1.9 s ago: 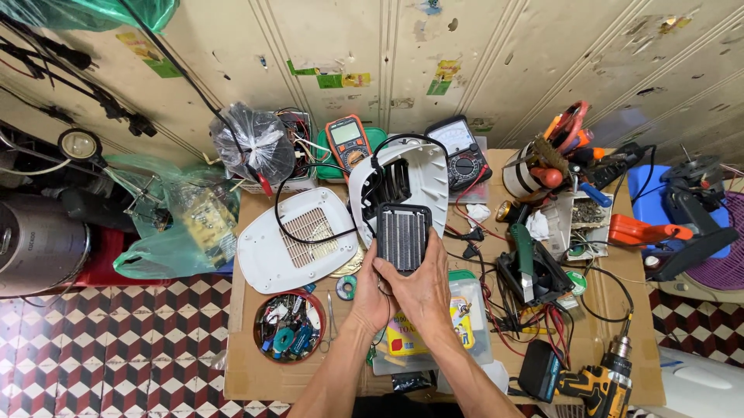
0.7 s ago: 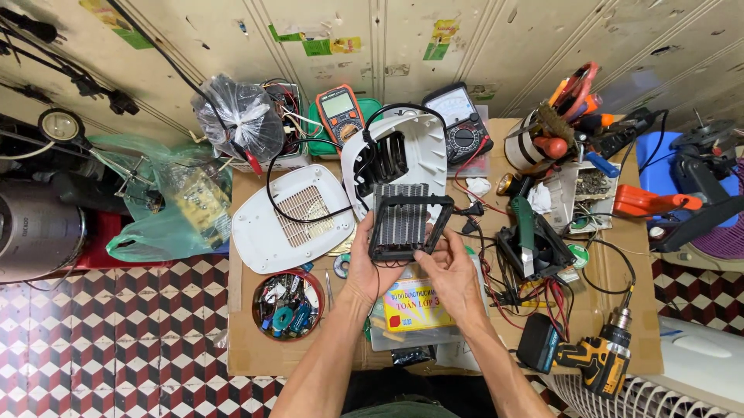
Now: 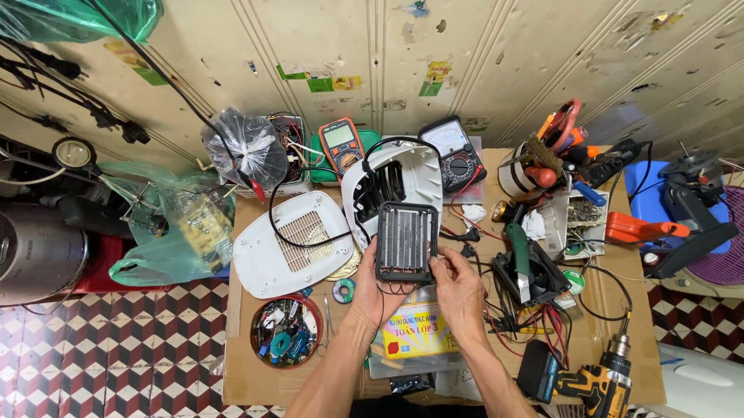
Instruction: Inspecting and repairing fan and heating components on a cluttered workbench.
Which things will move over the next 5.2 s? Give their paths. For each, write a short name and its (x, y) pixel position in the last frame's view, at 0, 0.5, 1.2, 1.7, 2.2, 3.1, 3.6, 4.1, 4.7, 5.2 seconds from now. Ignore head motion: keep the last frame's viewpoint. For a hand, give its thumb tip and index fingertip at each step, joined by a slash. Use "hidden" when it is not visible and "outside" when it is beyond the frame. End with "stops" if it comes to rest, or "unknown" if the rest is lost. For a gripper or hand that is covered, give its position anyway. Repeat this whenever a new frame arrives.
silver finned heating element: (405, 240) (405, 240) (413, 243) (413, 235) (415, 239) (424, 243) (417, 243) (418, 243) (429, 245) (429, 250)
black rectangular plastic frame: (407, 243) (414, 242) (516, 255) (519, 256) (457, 242) (425, 247) (419, 244) (422, 245) (432, 244) (455, 249)
left hand: (375, 239)/(406, 236) (376, 237)/(414, 239) (399, 235)/(419, 232) (414, 232)/(417, 228) (409, 234)/(418, 233) (380, 222)/(418, 227) (375, 218)/(413, 225) (380, 221)/(415, 227) (398, 226)/(423, 228) (432, 251)/(426, 228)
right hand: (434, 261)/(436, 251) (442, 263)/(441, 253) (488, 277)/(473, 265) (492, 276)/(475, 262) (474, 261)/(469, 251) (458, 263)/(462, 246) (450, 270)/(459, 247) (453, 270)/(464, 250) (414, 261)/(455, 227) (459, 266)/(448, 235)

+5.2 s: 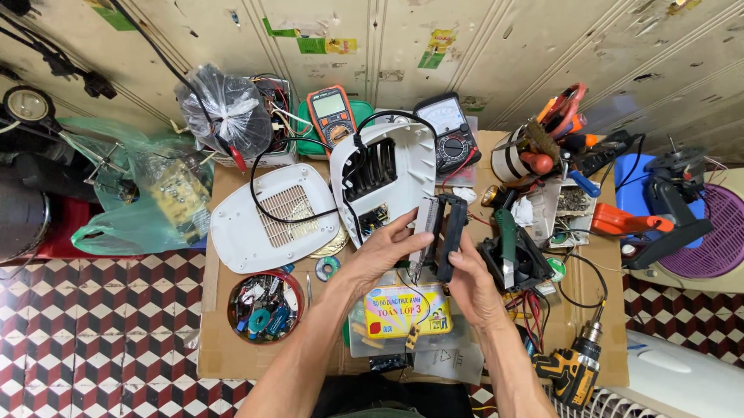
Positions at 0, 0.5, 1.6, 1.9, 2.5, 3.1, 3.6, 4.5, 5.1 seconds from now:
silver finned heating element: (423, 236) (427, 230) (422, 298) (430, 287) (422, 288) (409, 289) stops
black rectangular plastic frame: (451, 237) (457, 238) (425, 303) (432, 291) (423, 292) (409, 293) stops
left hand: (428, 238)/(421, 213) (432, 235)/(437, 219) (399, 319)/(429, 299) (395, 336)/(379, 308) (399, 301)/(393, 276) (395, 292)/(393, 274) (372, 281)/(379, 268) (375, 285)/(378, 267) (375, 289)/(378, 267)
right hand: (455, 255)/(443, 221) (468, 258)/(452, 221) (449, 302)/(443, 296) (466, 300)/(460, 292) (454, 293)/(450, 270) (410, 322)/(430, 268) (408, 321)/(424, 270) stops

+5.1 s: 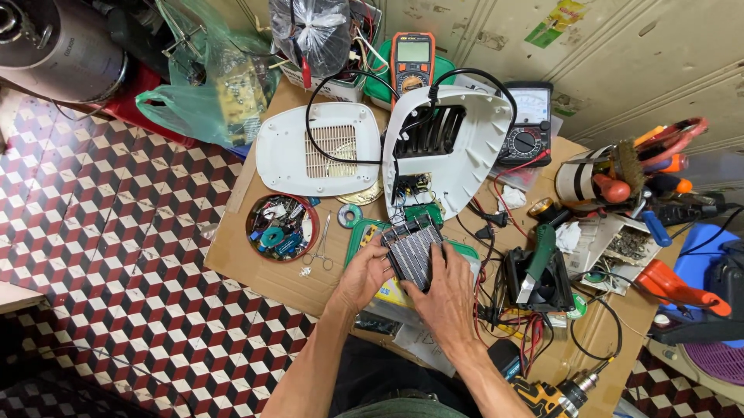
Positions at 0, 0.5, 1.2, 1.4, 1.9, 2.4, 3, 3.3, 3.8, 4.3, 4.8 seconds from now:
silver finned heating element: (414, 255) (415, 255) (419, 262) (427, 260) (435, 236) (432, 231) (435, 232) (436, 231) (433, 230) (428, 237) (431, 239)
black rectangular plastic frame: (413, 259) (414, 259) (419, 265) (424, 263) (436, 242) stops
left hand: (383, 247)/(395, 229) (385, 246)/(397, 231) (397, 250)/(400, 230) (404, 243)/(409, 227) (421, 247)/(426, 236) (405, 232)/(414, 238) (403, 227)/(412, 229) (404, 226)/(412, 230) (406, 236)/(415, 235) (406, 252)/(410, 223) (416, 249)/(418, 237)
right hand: (405, 285)/(436, 244) (408, 285)/(438, 243) (448, 246)/(454, 234) (450, 244)/(444, 234) (464, 222)/(450, 225) (462, 220)/(451, 230) (466, 218)/(454, 224) (467, 218)/(455, 223) (465, 224)/(452, 225) (459, 236)/(451, 216) (459, 238)/(448, 218)

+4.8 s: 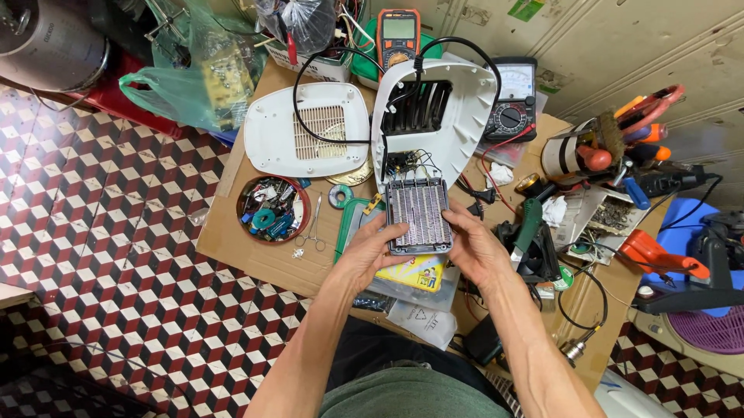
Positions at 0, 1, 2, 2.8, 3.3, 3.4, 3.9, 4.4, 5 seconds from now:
silver finned heating element: (418, 216) (423, 216) (421, 217) (419, 219) (416, 224) (417, 224) (418, 226) (416, 231) (410, 221)
left hand: (404, 226)/(406, 215) (411, 224)/(412, 217) (409, 223)/(410, 219) (406, 228)/(409, 223) (408, 235)/(407, 223) (408, 235)/(405, 224) (405, 234)/(407, 221) (407, 223)/(409, 210) (376, 193)/(404, 193)
right hand: (446, 213)/(435, 196) (462, 232)/(446, 227) (461, 234)/(451, 222) (456, 237)/(449, 223) (454, 239)/(446, 222) (454, 239)/(446, 222) (457, 240)/(448, 222) (449, 239)/(453, 222) (396, 244)/(441, 205)

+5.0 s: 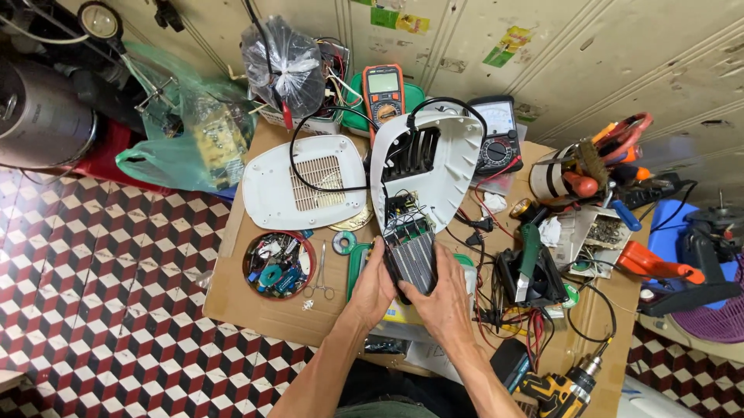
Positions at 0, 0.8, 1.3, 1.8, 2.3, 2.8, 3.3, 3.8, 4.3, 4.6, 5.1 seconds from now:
silver finned heating element: (414, 261) (409, 258) (412, 255) (416, 257) (412, 258) (408, 253) (427, 247) (427, 277) (423, 279) (417, 280) (414, 280)
black rectangular plastic frame: (412, 265) (406, 259) (409, 258) (412, 262) (409, 262) (405, 256) (406, 272) (419, 278) (417, 283) stops
left hand: (378, 238)/(404, 233) (375, 233)/(404, 230) (377, 234)/(404, 231) (380, 234)/(409, 234) (381, 234)/(408, 233) (377, 233)/(406, 231) (380, 236)/(407, 243) (390, 244)/(415, 246) (383, 247)/(409, 249) (378, 249)/(403, 249) (374, 246)/(399, 245)
right hand: (403, 286)/(441, 242) (397, 279)/(437, 242) (401, 278)/(439, 240) (402, 275)/(442, 241) (401, 277)/(441, 242) (396, 279)/(438, 241) (435, 261)/(434, 245) (459, 278)/(428, 267) (462, 290)/(436, 285) (440, 297)/(432, 311) (443, 311)/(426, 310)

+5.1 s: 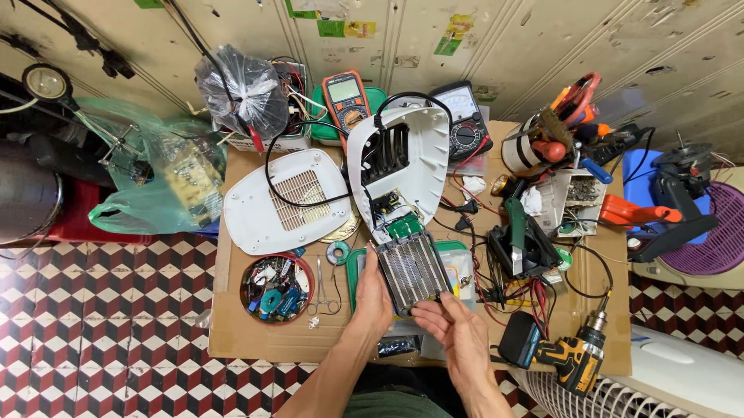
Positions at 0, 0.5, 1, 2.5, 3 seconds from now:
right hand: (448, 294)/(432, 296) (440, 312)/(455, 288) (406, 284)/(446, 246) (405, 286)/(443, 245) (403, 287)/(435, 244)

